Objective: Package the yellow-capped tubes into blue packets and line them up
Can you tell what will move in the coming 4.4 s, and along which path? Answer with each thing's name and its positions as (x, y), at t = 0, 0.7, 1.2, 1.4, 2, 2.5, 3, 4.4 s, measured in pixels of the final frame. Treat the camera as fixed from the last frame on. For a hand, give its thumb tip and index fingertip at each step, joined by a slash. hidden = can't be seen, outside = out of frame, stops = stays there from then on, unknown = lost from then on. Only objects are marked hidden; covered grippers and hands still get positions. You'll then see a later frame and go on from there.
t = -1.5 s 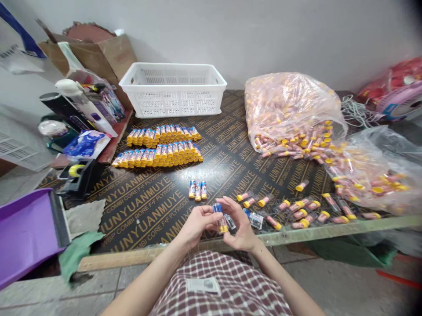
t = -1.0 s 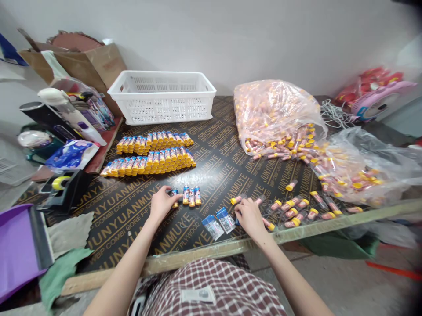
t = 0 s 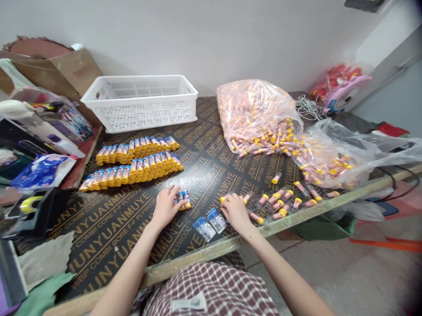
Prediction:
yellow-capped pink tube: (247, 198) (247, 198) (247, 198) (247, 198) (245, 199) (217, 206) (194, 212) (187, 217)
blue and clear packet: hidden hidden hidden hidden (196, 216) (186, 209) (179, 204) (183, 209)
left hand: (185, 199)/(181, 189) (201, 226)/(194, 223) unknown
right hand: (222, 206)/(223, 209) (280, 188)/(278, 191) unknown

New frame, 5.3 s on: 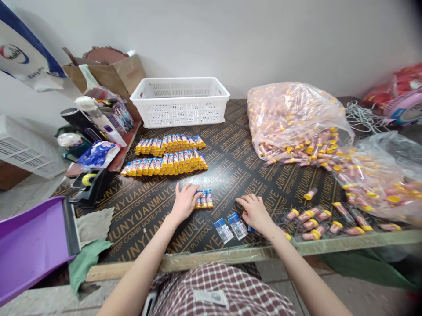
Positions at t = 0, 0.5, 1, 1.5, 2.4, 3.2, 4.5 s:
yellow-capped pink tube: (195, 207) (184, 201) stops
yellow-capped pink tube: (249, 205) (248, 205) (238, 207) (229, 210) (226, 228) (184, 200) (177, 203)
blue and clear packet: (193, 201) (184, 197) stops
blue and clear packet: hidden (222, 227) (212, 206) (207, 203) (224, 219) (184, 193) (177, 197)
left hand: (200, 193)/(202, 187) (216, 222)/(215, 223) (215, 211)/(210, 205) (204, 197)/(204, 201) (229, 222)/(229, 224) (192, 196)/(185, 194) (217, 222)/(214, 221)
right hand: (248, 210)/(237, 202) (246, 204)/(240, 195) (244, 214)/(243, 206) (238, 222)/(234, 213) (232, 241)/(227, 207) (216, 206)/(220, 187) (254, 215)/(243, 205)

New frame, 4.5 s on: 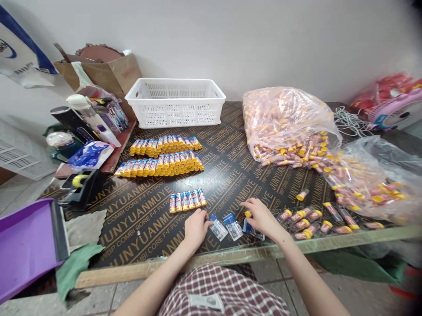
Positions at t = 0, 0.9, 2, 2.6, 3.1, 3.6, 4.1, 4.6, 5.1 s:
yellow-capped pink tube: (249, 213) (234, 207) (224, 211) (213, 221) (217, 228) (216, 226) (165, 203) stops
blue and clear packet: (216, 226) (211, 214) (203, 206) (206, 209) (215, 219) (214, 217) (165, 197) (168, 199) (168, 199)
blue and clear packet: hidden hidden hidden hidden hidden hidden (219, 209) (213, 212) (208, 215)
left hand: (213, 223)/(210, 222) (211, 216)/(205, 211) (197, 200)/(201, 204) (211, 208)/(212, 210) (222, 224)/(224, 224) (221, 222)/(222, 222) (174, 200)/(168, 196) (210, 210)/(205, 207) (207, 209)/(204, 209)
right hand: (250, 215)/(239, 206) (239, 214)/(238, 208) (232, 223)/(228, 212) (226, 228)/(219, 213) (225, 240)/(217, 208) (222, 239)/(220, 205) (224, 213)/(227, 195) (220, 218)/(222, 199) (279, 229)/(272, 222)

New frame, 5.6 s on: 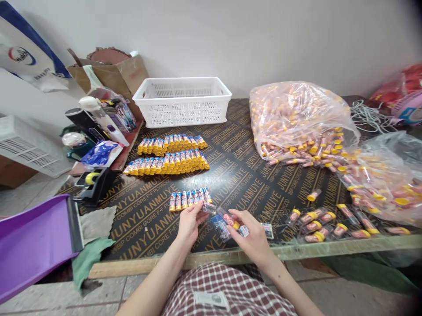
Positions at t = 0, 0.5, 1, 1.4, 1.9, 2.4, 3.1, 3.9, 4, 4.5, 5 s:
yellow-capped pink tube: (229, 219) (221, 218) (222, 228) (222, 229) (209, 221) (166, 203) stops
yellow-capped pink tube: (294, 215) (294, 215) (294, 215) (294, 215) (294, 215) (294, 215) (286, 205) (224, 212) (221, 215) (216, 217) (225, 229)
blue and clear packet: (208, 208) (209, 208) (220, 218) (220, 220) (208, 212) (167, 198) stops
blue and clear packet: hidden hidden hidden hidden hidden hidden (220, 223) (206, 206) (206, 206) (202, 206) (222, 219)
left hand: (205, 201)/(204, 205) (215, 208)/(209, 204) (224, 219)/(226, 220) (226, 222)/(226, 223) (211, 212)/(209, 215) (169, 192)/(164, 202) (216, 219)/(212, 220) (202, 198)/(203, 202) (203, 198)/(203, 203) (206, 201)/(206, 204) (229, 225)/(229, 226)
right hand: (231, 225)/(229, 212) (225, 229)/(224, 216) (230, 237)/(225, 206) (230, 241)/(225, 207) (228, 236)/(233, 201) (252, 216)/(254, 199) (279, 205)/(282, 194) (233, 226)/(228, 216) (231, 227)/(226, 217) (229, 231)/(221, 220) (230, 239)/(228, 207)

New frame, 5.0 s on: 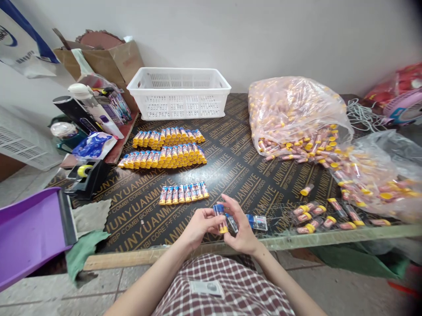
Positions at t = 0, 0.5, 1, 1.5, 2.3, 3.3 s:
yellow-capped pink tube: (222, 220) (222, 222) (178, 195) (155, 196) stops
yellow-capped pink tube: (307, 190) (307, 190) (307, 190) (298, 195) (286, 204) (228, 206)
blue and clear packet: (220, 212) (219, 212) (175, 187) (156, 191) stops
blue and clear packet: hidden hidden hidden hidden (218, 221) (206, 199)
left hand: (226, 217)/(225, 219) (226, 219)/(226, 218) (183, 196)/(178, 196) (160, 190)/(154, 199) (213, 215)/(210, 217) (201, 193)/(200, 198)
right hand: (227, 230)/(225, 199) (227, 232)/(227, 200) (254, 196)/(263, 177) unknown

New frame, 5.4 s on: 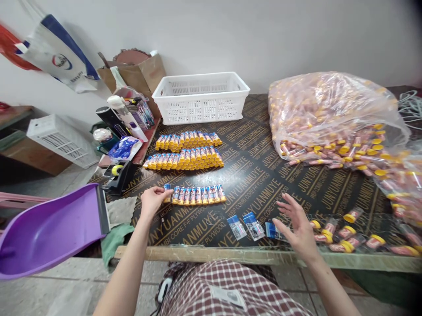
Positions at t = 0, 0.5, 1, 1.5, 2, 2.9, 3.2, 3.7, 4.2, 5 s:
yellow-capped pink tube: hidden (315, 225) (306, 222) (265, 211) (243, 214) (245, 228) (244, 228) (236, 194) (231, 194) (235, 192)
blue and clear packet: hidden hidden (237, 224) (233, 207) (229, 205) (242, 218) (243, 218) (235, 188) stops
blue and clear packet: hidden hidden hidden hidden hidden hidden hidden (238, 226) (235, 224) (234, 212)
left hand: (175, 191)/(169, 193) (209, 201)/(207, 203) (230, 219)/(228, 221) (230, 202)/(228, 203) (224, 198)/(225, 202) (248, 224)/(246, 225) (248, 224)/(245, 225) (238, 223)/(234, 218) (232, 220)/(229, 219) (232, 206)/(229, 208)
right hand: (275, 218)/(286, 195) (308, 220)/(309, 212) (305, 222)/(306, 224) (267, 218)/(264, 208) (251, 226)/(245, 212) (248, 240)/(247, 206) (247, 240)/(247, 206) (239, 203)/(232, 180) (231, 204)/(222, 181) (306, 210)/(304, 196)

